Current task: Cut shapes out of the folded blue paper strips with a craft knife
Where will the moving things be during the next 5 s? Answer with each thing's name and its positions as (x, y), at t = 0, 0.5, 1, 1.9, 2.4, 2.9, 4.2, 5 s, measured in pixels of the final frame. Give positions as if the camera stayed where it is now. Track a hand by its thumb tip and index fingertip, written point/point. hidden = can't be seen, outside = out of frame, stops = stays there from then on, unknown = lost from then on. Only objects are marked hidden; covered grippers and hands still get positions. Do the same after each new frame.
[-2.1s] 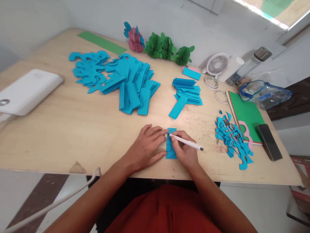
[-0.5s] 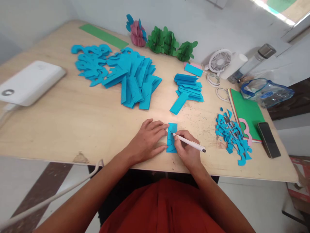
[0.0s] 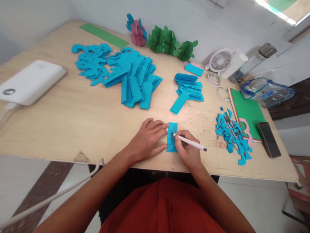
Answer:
white pen: (190, 142) (190, 142) (186, 142) (184, 145) (181, 141) (185, 140) (195, 144) (199, 146)
curved blue paper template: (171, 139) (171, 139) (170, 139) (173, 142) (171, 141) (172, 143) (171, 144) (164, 130)
folded blue paper strip: (172, 137) (172, 137) (172, 137) (172, 137) (172, 135) (176, 135) (178, 135) (180, 135)
left hand: (165, 144)/(169, 135) (165, 144)/(169, 135) (165, 143)/(171, 132) (166, 141)/(166, 143) (168, 142)/(169, 141) (166, 140)/(166, 141) (167, 144)/(166, 138) (159, 137)/(161, 130)
right hand: (177, 137)/(175, 137) (176, 137)/(174, 138) (174, 137)/(172, 138) (180, 136)/(176, 131) (177, 135)/(175, 129) (182, 134)/(179, 128) (186, 134)/(185, 128) (188, 134)/(187, 129)

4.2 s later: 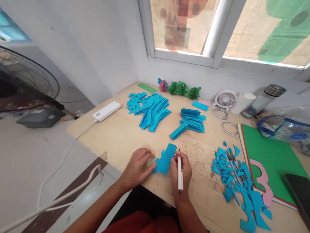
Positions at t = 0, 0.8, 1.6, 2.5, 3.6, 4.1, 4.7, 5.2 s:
white pen: (180, 173) (181, 175) (184, 175) (188, 177) (198, 183) (185, 168) (178, 163) (176, 162)
curved blue paper template: (158, 165) (156, 150) (162, 127) hidden (162, 127) stops
folded blue paper strip: (167, 159) (167, 159) (171, 157) (174, 159) (180, 165) (173, 160) (172, 157) (172, 157)
folded blue paper strip: (178, 131) (178, 131) (179, 131) (176, 128) (172, 155) (170, 158) hidden hidden
left hand: (155, 164)/(156, 158) (151, 155)/(153, 150) (172, 137)/(175, 134) (170, 134)/(165, 138) (163, 158)/(169, 154) (163, 164)/(170, 159) stops
right hand: (173, 159)/(175, 154) (172, 159)/(176, 154) (176, 159)/(179, 154) (180, 160)/(184, 156) (185, 167)/(190, 161) (179, 159)/(180, 153) (179, 157)/(178, 150) (178, 155)/(177, 149)

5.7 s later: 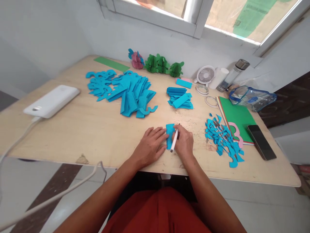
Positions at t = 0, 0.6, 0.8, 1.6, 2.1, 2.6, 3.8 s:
white pen: (174, 140) (172, 140) (172, 140) (183, 132) (183, 133) (185, 132) (171, 125)
folded blue paper strip: (170, 136) (169, 136) (169, 136) (178, 130) (179, 131) (179, 130) (164, 123)
left hand: (164, 145)/(170, 137) (163, 146)/(169, 136) (163, 146)/(169, 136) (163, 142)/(167, 135) (144, 111)/(140, 112) unknown
right hand: (175, 133)/(172, 128) (174, 133)/(171, 129) (173, 133)/(171, 129) (182, 126)/(180, 122) (183, 128)/(181, 123) (183, 127)/(181, 123) (167, 119)/(166, 114)

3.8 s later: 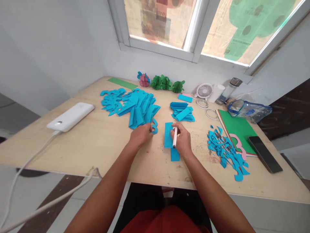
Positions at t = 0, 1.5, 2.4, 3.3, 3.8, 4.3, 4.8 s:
white pen: (175, 137) (180, 156) (181, 165) stops
curved blue paper template: (155, 126) (174, 150) stops
folded blue paper strip: (169, 135) (155, 122) stops
left hand: (154, 133)/(153, 131) (170, 156)/(174, 150) (169, 156)/(174, 151) (169, 156)/(174, 150) (168, 156)/(173, 150) stops
right hand: (172, 131)/(170, 127) (179, 149)/(178, 145) (182, 159)/(176, 151) stops

